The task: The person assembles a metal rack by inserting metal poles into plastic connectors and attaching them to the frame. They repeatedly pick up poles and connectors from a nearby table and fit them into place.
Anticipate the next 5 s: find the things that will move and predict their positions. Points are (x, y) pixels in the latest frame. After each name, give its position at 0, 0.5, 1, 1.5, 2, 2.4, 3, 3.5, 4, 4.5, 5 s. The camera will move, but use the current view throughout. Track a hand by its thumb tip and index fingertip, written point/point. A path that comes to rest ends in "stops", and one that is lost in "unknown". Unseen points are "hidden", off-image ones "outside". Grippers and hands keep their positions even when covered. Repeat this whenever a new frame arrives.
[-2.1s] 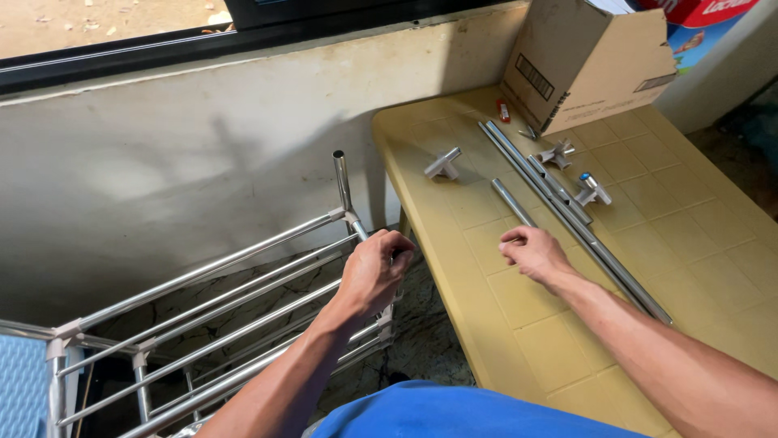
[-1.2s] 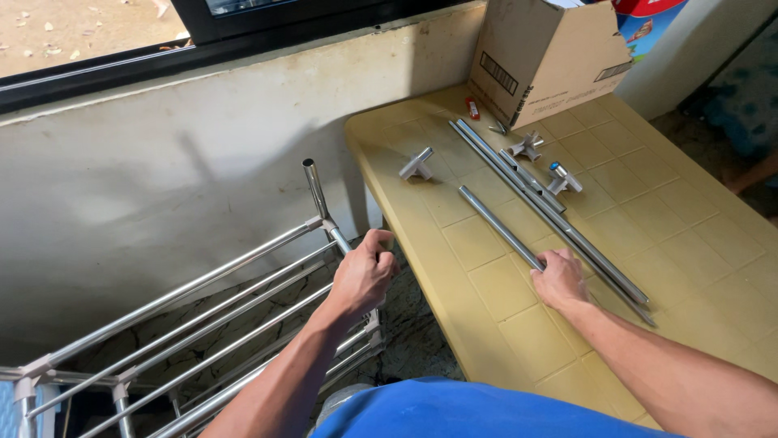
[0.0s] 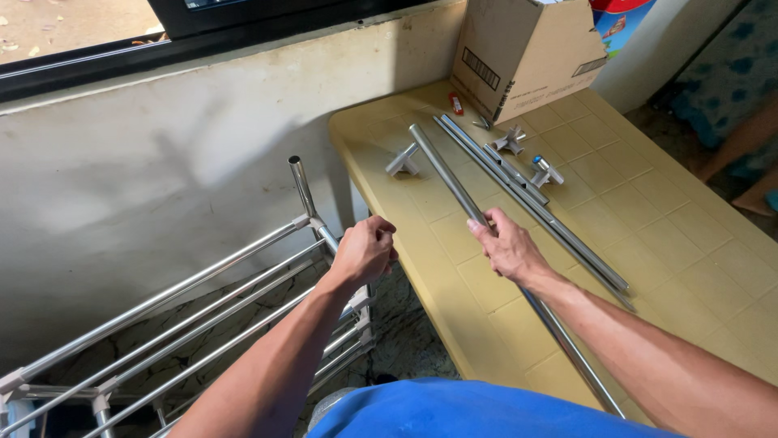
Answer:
long steel pole: (508, 258) (455, 268) (456, 233) (456, 241) (459, 240) (446, 228) (413, 234) (366, 230) (339, 222) (333, 245) (305, 257)
left hand: (387, 231)/(392, 231) (374, 214)/(389, 214) (338, 178)/(343, 184) (334, 182)/(340, 185) (378, 183)/(377, 188) (341, 183)/(349, 186) (342, 197)/(346, 202) (252, 187)/(260, 190) (221, 202)/(231, 207) (193, 262)/(197, 263) (145, 302)/(157, 305)
right hand: (471, 223)/(481, 227) (425, 248)/(427, 267) (447, 244)/(467, 251) (446, 251)/(454, 244) (433, 244)/(439, 237) (444, 237)/(448, 238) (411, 246)/(413, 245) (368, 243)/(368, 231) (324, 231)/(321, 223) (319, 261)/(322, 248) (291, 278)/(302, 270)

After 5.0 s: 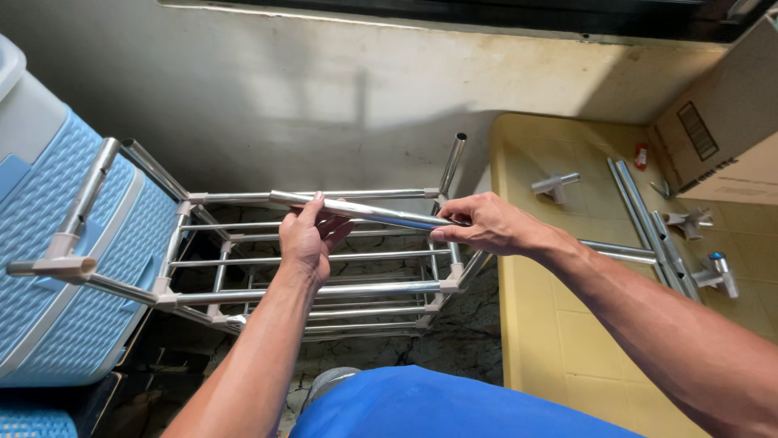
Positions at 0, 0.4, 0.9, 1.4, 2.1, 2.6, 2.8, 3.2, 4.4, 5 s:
long steel pole: (455, 226) (477, 223) (550, 255) (620, 299) (637, 316) (634, 308) stops
left hand: (318, 195)/(322, 202) (343, 184)/(351, 188) (462, 190)/(462, 187) (523, 199)/(521, 197) (522, 209)/(519, 210) (505, 203)/(502, 200) (498, 198)/(496, 196) (483, 195)/(479, 193) (406, 190)/(402, 189) (428, 194)/(426, 192)
right hand: (434, 237)/(441, 236) (459, 230)/(464, 227) (535, 258)/(538, 258) (601, 286)/(609, 294) (616, 293)/(640, 285) (599, 283)/(635, 256) (596, 278)/(631, 248) (588, 265)/(621, 230) (531, 207)/(547, 181) (533, 200)/(545, 181)

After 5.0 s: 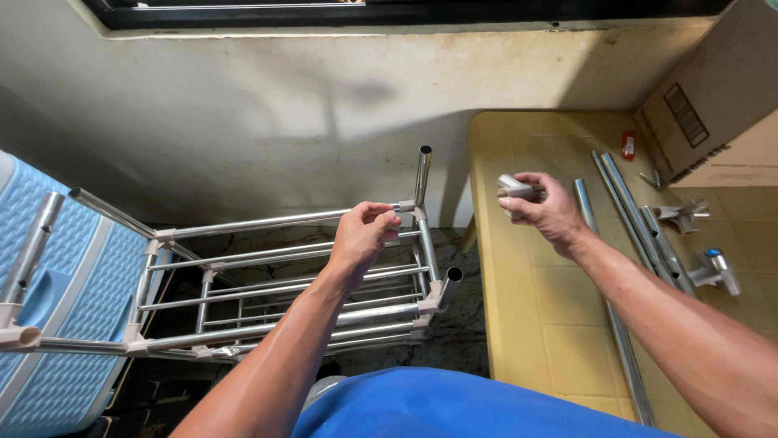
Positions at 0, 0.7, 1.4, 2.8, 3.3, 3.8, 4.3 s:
plastic T-connector with short metal stub: (519, 189) (424, 208) (378, 189) (347, 227) (287, 221) (211, 239) (165, 239)
left hand: (392, 214)/(392, 210) (412, 209)/(410, 206) (376, 193)/(374, 181) (360, 222)/(375, 212) (312, 220)/(320, 198) (252, 237)/(257, 212) (143, 229)/(155, 220)
right hand: (504, 205)/(517, 181) (420, 243)/(412, 174) (414, 193)/(414, 163) (400, 212)/(399, 214) (340, 200)/(347, 209) (264, 231)/(279, 225) (223, 227)/(233, 225)

